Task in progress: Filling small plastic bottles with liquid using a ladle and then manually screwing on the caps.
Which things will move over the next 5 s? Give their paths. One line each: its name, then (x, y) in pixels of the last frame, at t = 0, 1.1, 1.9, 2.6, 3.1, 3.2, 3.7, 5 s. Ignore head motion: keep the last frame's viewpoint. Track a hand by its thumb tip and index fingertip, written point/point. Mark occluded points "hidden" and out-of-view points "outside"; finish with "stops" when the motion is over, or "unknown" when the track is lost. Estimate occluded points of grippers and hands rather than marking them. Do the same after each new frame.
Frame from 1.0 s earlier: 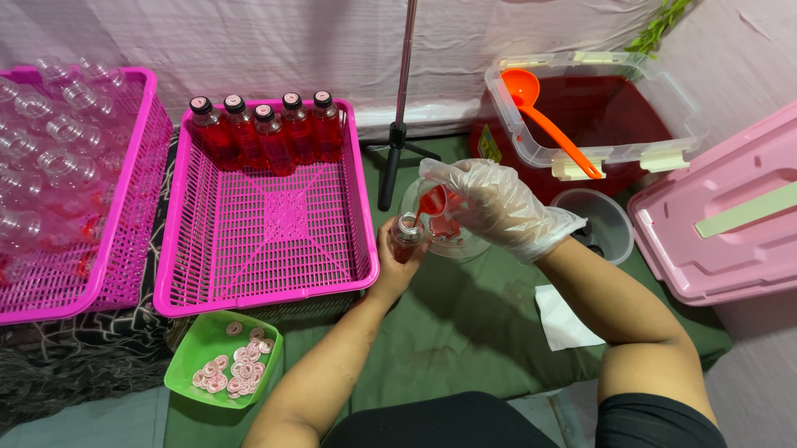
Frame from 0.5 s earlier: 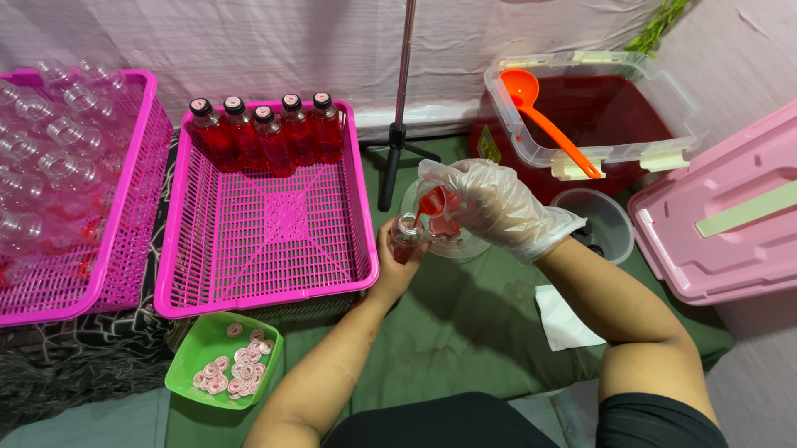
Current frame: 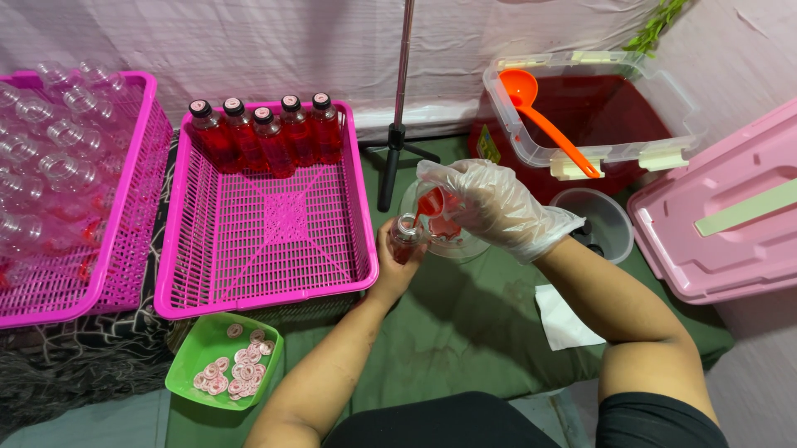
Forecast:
right hand: (446, 207)/(421, 174) (442, 210)/(421, 173) (438, 205)/(421, 177) (438, 203)/(419, 176) (439, 205)/(416, 175) (439, 204)/(415, 174) (438, 198)/(415, 174) (429, 205)/(418, 176)

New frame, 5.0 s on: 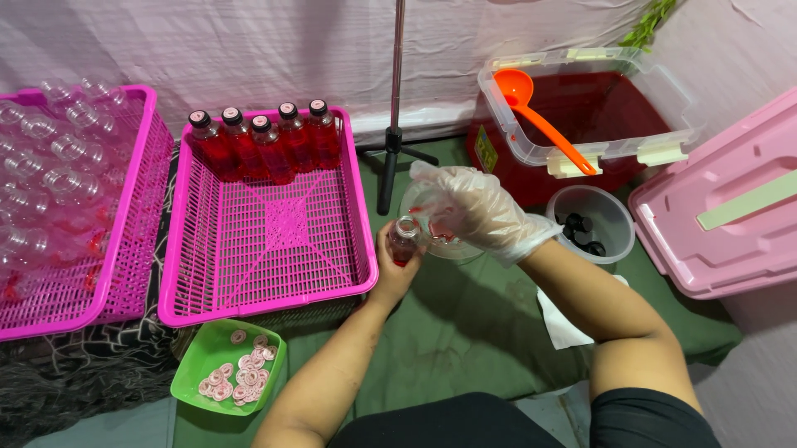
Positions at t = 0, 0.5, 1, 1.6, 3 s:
clear plastic measuring cup: (433, 207) (459, 195) stops
right hand: (426, 208)/(414, 179) (438, 206)/(461, 172) (431, 208)/(456, 178) (439, 213)/(474, 164) (555, 148)/(600, 134)

